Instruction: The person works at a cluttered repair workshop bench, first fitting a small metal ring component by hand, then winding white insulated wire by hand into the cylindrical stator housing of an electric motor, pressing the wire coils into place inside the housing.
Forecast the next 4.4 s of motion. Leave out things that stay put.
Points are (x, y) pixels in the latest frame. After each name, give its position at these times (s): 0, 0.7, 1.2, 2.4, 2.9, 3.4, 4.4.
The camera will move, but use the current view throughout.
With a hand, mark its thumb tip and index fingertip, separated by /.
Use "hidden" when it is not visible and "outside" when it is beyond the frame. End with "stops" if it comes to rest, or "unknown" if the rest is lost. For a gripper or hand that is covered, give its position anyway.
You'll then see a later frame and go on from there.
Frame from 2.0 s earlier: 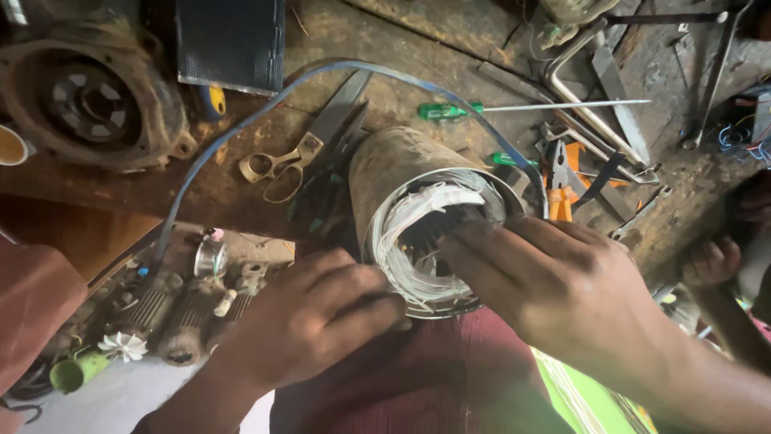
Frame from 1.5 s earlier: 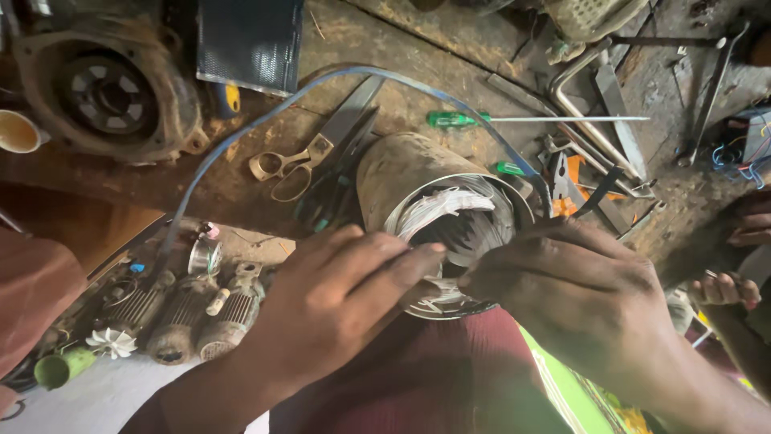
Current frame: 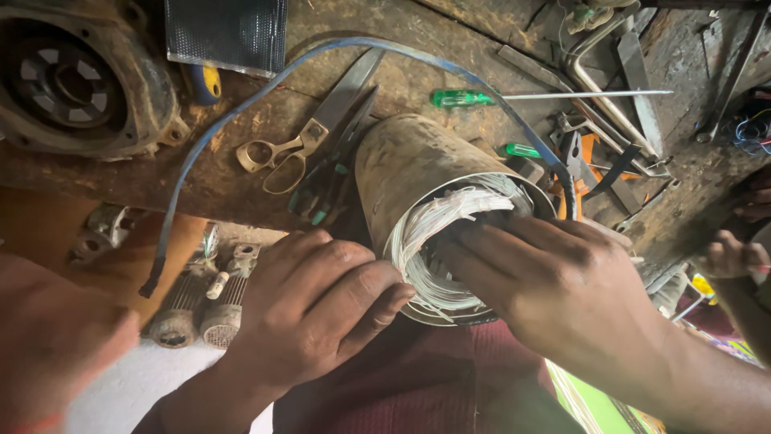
thin white insulation strip: hidden (631, 249) (605, 244) (601, 231) (601, 231) (598, 227) (601, 223)
left hand: (409, 285)/(389, 269) (407, 286)/(389, 269) (405, 334)/(414, 313) (388, 332)/(415, 301) stops
right hand: (493, 297)/(449, 244) (496, 298)/(450, 249) (472, 279)/(443, 254) (457, 247)/(455, 245) (459, 248)/(448, 238) (457, 246)/(456, 244) (452, 249)/(446, 246)

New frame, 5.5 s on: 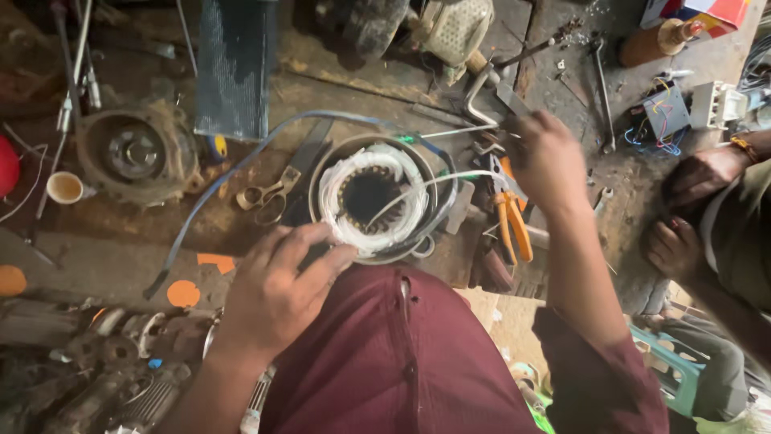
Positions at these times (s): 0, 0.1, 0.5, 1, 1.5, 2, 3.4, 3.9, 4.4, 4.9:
long green-handled screwdriver: (464, 130) (467, 129) (517, 107) (516, 189) (513, 338) (470, 338) (403, 254) (472, 364) (454, 342) (450, 340)
left hand: (338, 264)/(347, 248) (340, 269)/(351, 248) (333, 293)/(334, 269) (305, 297)/(299, 268) (332, 262)/(347, 227) (335, 251)/(354, 225) (338, 250)/(344, 234) (332, 246)/(340, 238) stops
right hand: (501, 129)/(502, 118) (477, 142)/(475, 125) (461, 119)/(461, 111) unknown

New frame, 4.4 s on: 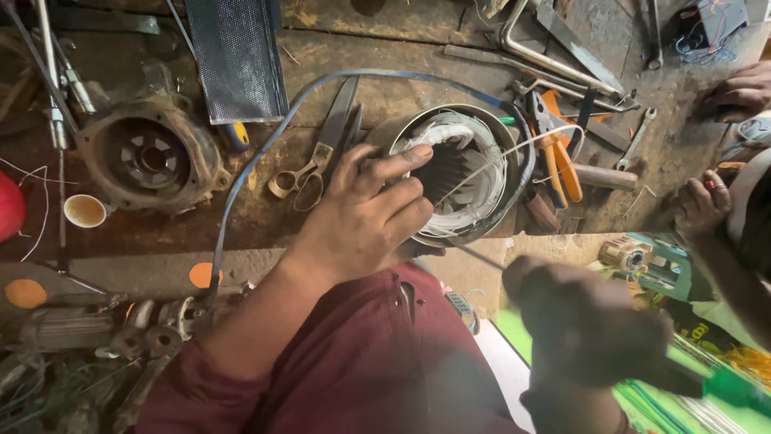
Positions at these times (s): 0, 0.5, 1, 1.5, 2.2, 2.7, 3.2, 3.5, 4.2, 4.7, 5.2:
long green-handled screwdriver: (572, 307) (569, 306) (586, 209) (595, 151) (556, 141) stops
small paper cup of tea: (86, 211) (86, 211) (86, 211) (86, 211) (86, 211) (65, 212) (59, 270) outside hidden hidden hidden
left hand: (410, 224)/(416, 214) (409, 221)/(415, 214) (419, 228)/(413, 211) (391, 291)/(381, 276) (87, 254)/(46, 245) (97, 210)/(16, 184) (103, 277)/(24, 263) outside outside outside outside
right hand: (591, 331)/(570, 325) (630, 352)/(583, 338) (757, 338)/(757, 316) (574, 138)/(588, 117) (578, 113)/(583, 98) (581, 200)/(588, 184) (565, 219)/(572, 211) (580, 201)/(584, 194) (610, 148)/(617, 139) (617, 130)/(625, 128) (616, 123)/(625, 118)

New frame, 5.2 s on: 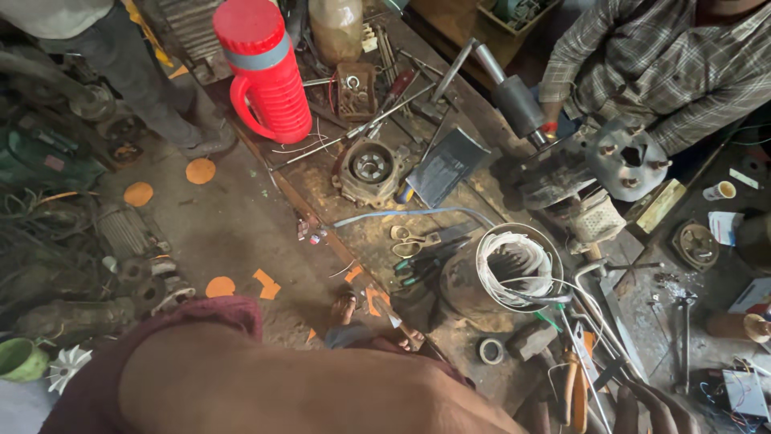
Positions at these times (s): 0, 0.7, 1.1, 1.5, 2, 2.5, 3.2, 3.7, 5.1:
small paper cup of tea: hidden (420, 299) (340, 183) (308, 165) (312, 172) (310, 182) hidden hidden (313, 180)
thin white insulation strip: (560, 282) (560, 282) (560, 282) (560, 282) (560, 282) (560, 282) (591, 292) outside hidden
left hand: outside (405, 339)/(433, 269) (345, 203)/(341, 160) (319, 173)/(315, 140) (324, 175)/(325, 149) (314, 199)/(318, 160) (482, 368)/(534, 372) (382, 336)/(395, 325) (479, 328)/(491, 315)
right hand: (625, 378)/(633, 381) (627, 388)/(633, 389) (618, 403)/(619, 403) (599, 416)/(601, 409) (546, 390)/(552, 392) (561, 378)/(572, 369) (493, 423)/(480, 407) outside (525, 383)/(537, 347)

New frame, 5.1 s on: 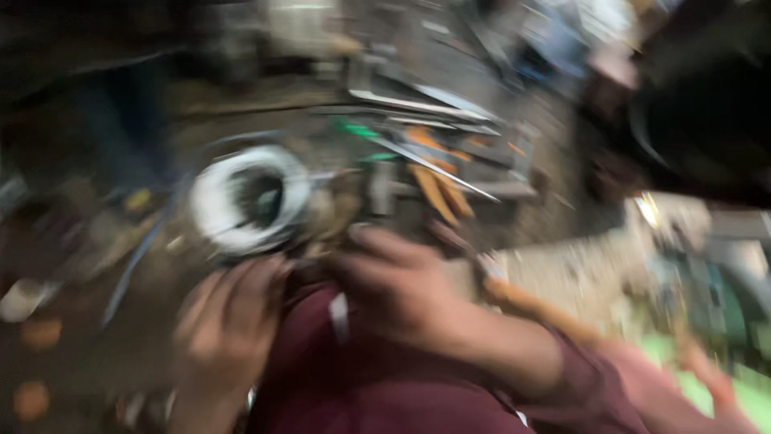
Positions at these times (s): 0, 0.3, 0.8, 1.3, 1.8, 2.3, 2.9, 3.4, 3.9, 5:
thin white insulation strip: hidden (243, 231) (225, 241) (149, 203) (131, 172) (182, 165) hidden hidden hidden (289, 104)
left hand: (274, 283)/(266, 265) (220, 244)/(203, 236) (278, 259)/(264, 225) (241, 249)/(211, 206) (225, 223)/(205, 206) (186, 237)/(152, 212) (193, 236)/(163, 213) (194, 233)/(170, 213) (200, 249)/(178, 232) (221, 267)/(211, 254)
right hand: (347, 287)/(314, 260) (348, 236)/(339, 225) (301, 239)/(281, 223) (275, 201)/(238, 192) (271, 220)/(229, 192) (293, 205)/(262, 184) (291, 213)/(265, 195) (287, 211)/(270, 201) (297, 214)/(284, 215) (295, 210)/(285, 216)

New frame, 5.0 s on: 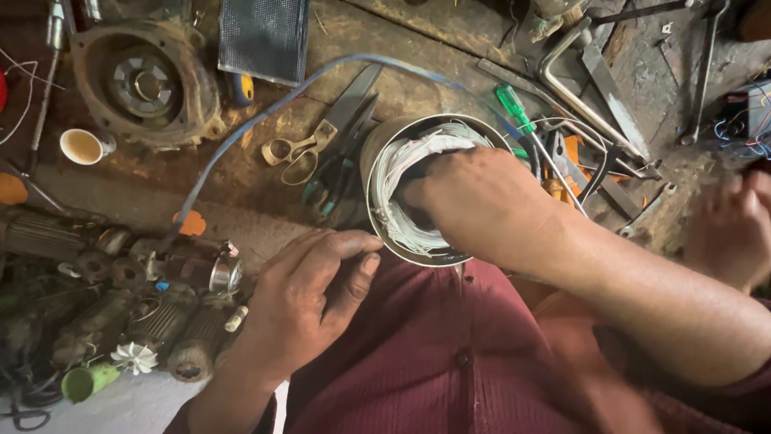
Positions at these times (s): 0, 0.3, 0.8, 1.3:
thin white insulation strip: (560, 121) (558, 117) (458, 209) (458, 220)
left hand: (375, 263)/(371, 244) (363, 250)/(356, 234) (337, 175)/(316, 154) (338, 188)/(314, 173)
right hand: (449, 209)/(428, 204) (444, 213)/(432, 210) (490, 229)/(471, 202) (512, 266)/(501, 250)

